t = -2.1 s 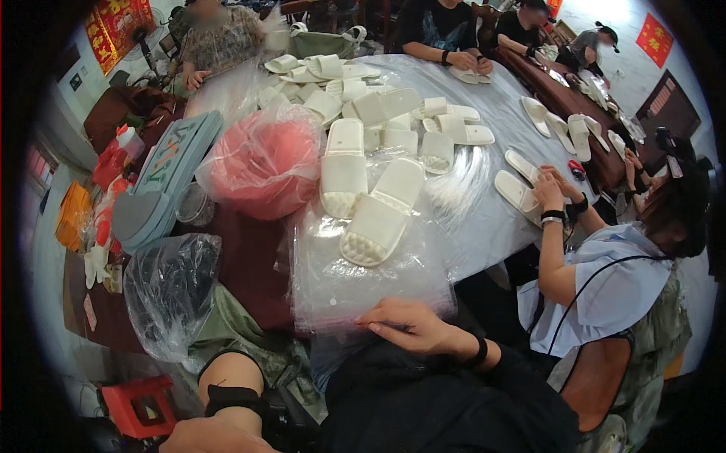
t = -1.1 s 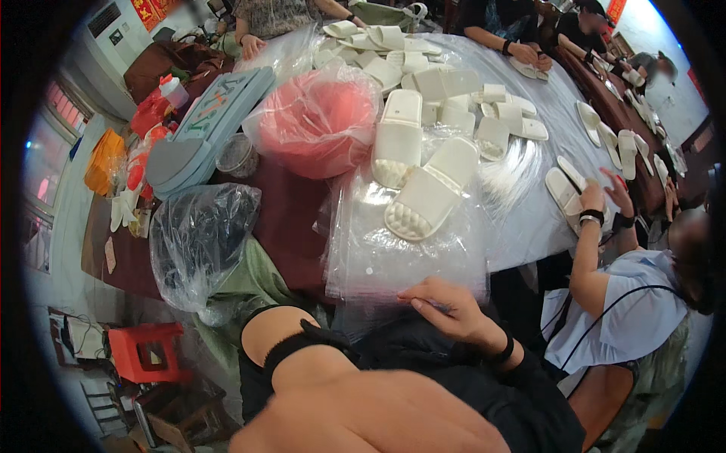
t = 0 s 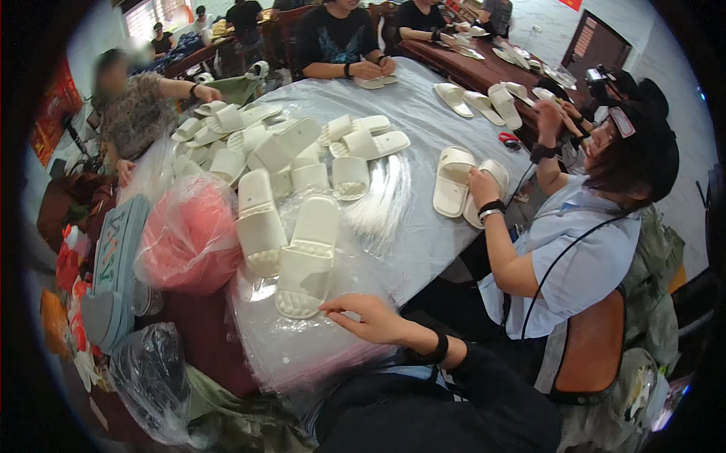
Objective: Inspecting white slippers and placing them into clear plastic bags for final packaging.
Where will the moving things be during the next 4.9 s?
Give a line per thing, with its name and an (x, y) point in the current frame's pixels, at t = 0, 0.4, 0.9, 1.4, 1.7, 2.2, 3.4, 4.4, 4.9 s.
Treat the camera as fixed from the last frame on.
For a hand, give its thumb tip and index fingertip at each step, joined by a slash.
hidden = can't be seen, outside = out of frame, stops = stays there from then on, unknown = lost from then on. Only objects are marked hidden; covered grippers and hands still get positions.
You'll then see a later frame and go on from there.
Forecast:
white slipper: (260, 222) (260, 222) (260, 222) (260, 222) (260, 222) (262, 221) (300, 234) (320, 338) (349, 326)
white slipper: (307, 257) (307, 257) (307, 257) (307, 257) (307, 257) (307, 257) (343, 261) (383, 389) (402, 387)
clear plastic bag: (306, 328) (306, 328) (306, 328) (306, 328) (306, 328) (306, 328) (306, 328) (306, 328) (292, 289)
left hand: (303, 425)/(304, 426) (310, 398)/(312, 398) (307, 402)/(310, 399) outside (315, 450)/(319, 440) (304, 430)/(312, 415) (325, 349)/(317, 324) (319, 343)/(313, 320) (296, 276)/(301, 265)
right hand: (333, 318)/(323, 308) (316, 320)/(308, 311) (312, 327)/(302, 319) (291, 271)/(289, 241) (288, 267)/(280, 222) (273, 238)/(276, 200) (313, 246)/(321, 227) (380, 326)/(357, 336) (409, 328)/(383, 335)

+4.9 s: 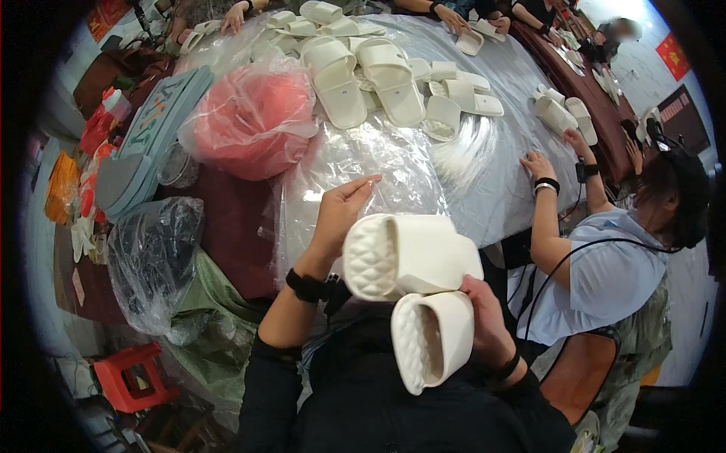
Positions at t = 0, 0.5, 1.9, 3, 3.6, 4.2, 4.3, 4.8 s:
white slipper: (411, 256) (449, 257) (452, 252) (434, 196) (452, 167) (391, 182) (385, 181) (374, 198)
white slipper: (433, 337) (422, 305) (451, 329) (371, 206) (380, 169) (336, 215) stops
clear plastic bag: (363, 198) (375, 208) (377, 199) (393, 201) (414, 189) (377, 215) (372, 211) (357, 223)
left hand: (369, 188)/(375, 180) (376, 199)/(377, 191) (408, 229)/(417, 212) (438, 294)/(453, 258) (415, 353)/(437, 306) (374, 264)/(387, 254) (366, 255)/(377, 248) (358, 259)/(373, 253)
right hand: (463, 280)/(433, 278) (473, 276)/(451, 270) (490, 277)/(464, 270) (433, 237)/(412, 216) (435, 191)/(421, 169) (387, 199)/(370, 179) (401, 218)/(387, 194) (420, 256)/(460, 219)

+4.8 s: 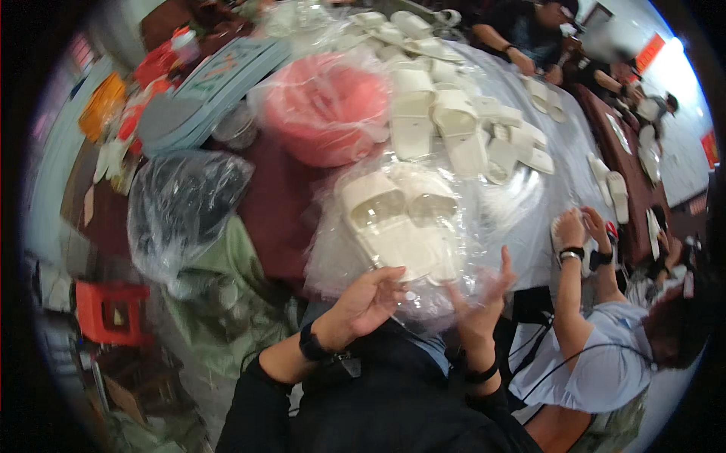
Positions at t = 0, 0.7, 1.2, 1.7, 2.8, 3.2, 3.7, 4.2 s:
white slipper: (431, 217) (393, 158) (82, 267) (243, 323) hidden hidden hidden hidden
white slipper: (383, 224) (337, 215) (126, 339) (208, 344) (231, 299) stops
clear plastic bag: (406, 236) (377, 217) (139, 307) (232, 331) (238, 303) stops
left hand: (396, 270)/(410, 268) (422, 335)/(439, 304) (242, 329)/(236, 314) (238, 348)/(241, 336) (266, 338)/(262, 322) (267, 306)/(266, 295) (395, 296)/(409, 271) (398, 296)/(410, 274)
right hand: (453, 283)/(501, 259) (444, 323)/(449, 300) (411, 272)/(417, 234) (428, 263)/(433, 228) (422, 266)/(424, 236) (418, 256)/(418, 237) (468, 183)/(475, 166) (465, 163)/(481, 159)

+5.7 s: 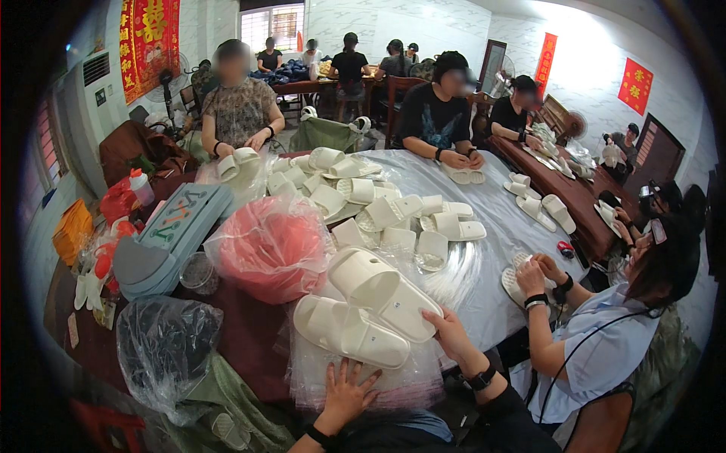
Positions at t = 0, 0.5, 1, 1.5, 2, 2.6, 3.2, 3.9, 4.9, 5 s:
white slipper: (349, 332) (345, 334) (345, 333) (399, 405) (388, 421) (377, 419) (383, 392) (391, 394) (363, 360) (359, 353)
white slipper: (383, 293) (361, 293) (364, 295) (385, 355) (367, 376) (360, 378) (432, 362) (422, 355) (403, 335) (400, 329)
clear plastic bag: (365, 357) (365, 357) (365, 357) (366, 316) (367, 323) (377, 322) (388, 319) (379, 329) (365, 331) (363, 326)
left hand: (377, 393)/(379, 373) (373, 395)/(374, 376) (373, 393)/(374, 375) (358, 395)/(362, 376) (331, 388)/(334, 372) (309, 352)/(310, 352) (317, 353)/(324, 345) (341, 354)/(337, 350) (350, 370)/(350, 346) (354, 371)/(355, 346)
right hand: (425, 310)/(418, 305) (367, 334)/(362, 321) (349, 332)/(348, 323) (416, 395)/(395, 383) (406, 414)/(385, 402) (390, 411)/(366, 400) (395, 400)/(400, 389) (410, 401)/(410, 388) (373, 363)/(377, 358) (369, 355)/(373, 351)

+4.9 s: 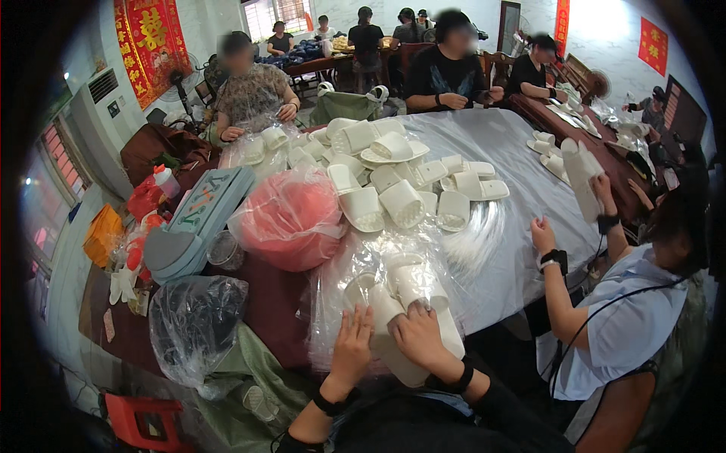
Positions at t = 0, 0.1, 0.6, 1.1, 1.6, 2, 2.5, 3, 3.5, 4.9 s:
white slipper: (382, 323) (378, 315) (387, 319) (389, 312) (375, 299) (366, 285) (357, 297) stops
white slipper: (423, 297) (420, 290) (433, 298) (440, 290) (418, 273) (414, 271) (407, 282) stops
clear plastic bag: (383, 292) (382, 287) (390, 298) (403, 283) (390, 280) (388, 274) (382, 286) stops
left hand: (370, 333)/(369, 308) (374, 335)/(374, 309) (392, 359)/(398, 334) (386, 352)/(361, 320) (361, 340)/(350, 321) (364, 347)/(355, 328) (328, 404)/(331, 400) (317, 430)/(321, 421) (322, 432)/(327, 422) outside
right hand: (393, 326)/(398, 321) (390, 318)/(394, 314) (405, 336)/(411, 331) (410, 342)/(414, 328) (384, 297)/(392, 291) (370, 300)/(370, 281) (370, 342)/(368, 306) unknown

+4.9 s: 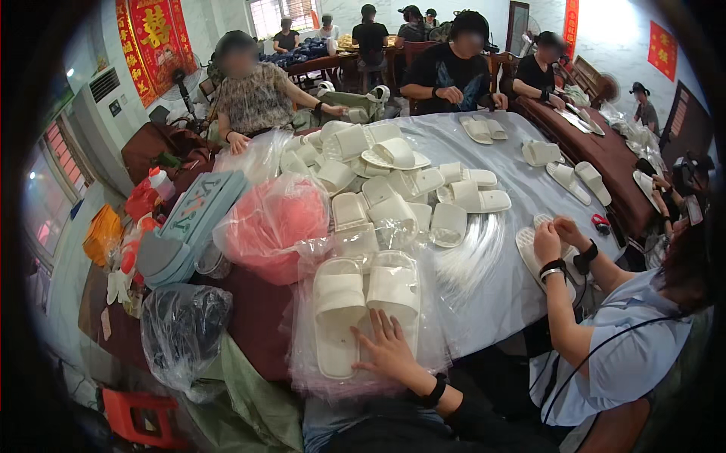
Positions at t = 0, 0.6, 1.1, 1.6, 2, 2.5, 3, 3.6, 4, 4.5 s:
white slipper: (339, 315) (339, 315) (339, 315) (339, 315) (345, 302) (352, 309) (344, 299) (343, 299) (341, 313) (340, 315)
white slipper: (394, 298) (394, 298) (394, 298) (394, 298) (396, 298) (398, 303) (396, 303) (395, 293) (384, 283) (382, 290)
left hand: outside outside outside outside (333, 355)/(326, 339) (352, 347)/(328, 327) (349, 351)/(332, 324) (355, 359)/(331, 329) (361, 368)/(365, 356) (358, 370)/(365, 364)
right hand: (354, 364)/(353, 327) (356, 363)/(354, 325) (352, 380)/(343, 341) (353, 378)/(342, 351) (362, 366)/(357, 346) (374, 363)/(377, 345) (366, 364)/(362, 339) (386, 362)/(377, 336) (387, 349)/(399, 325) (372, 361)/(381, 331)

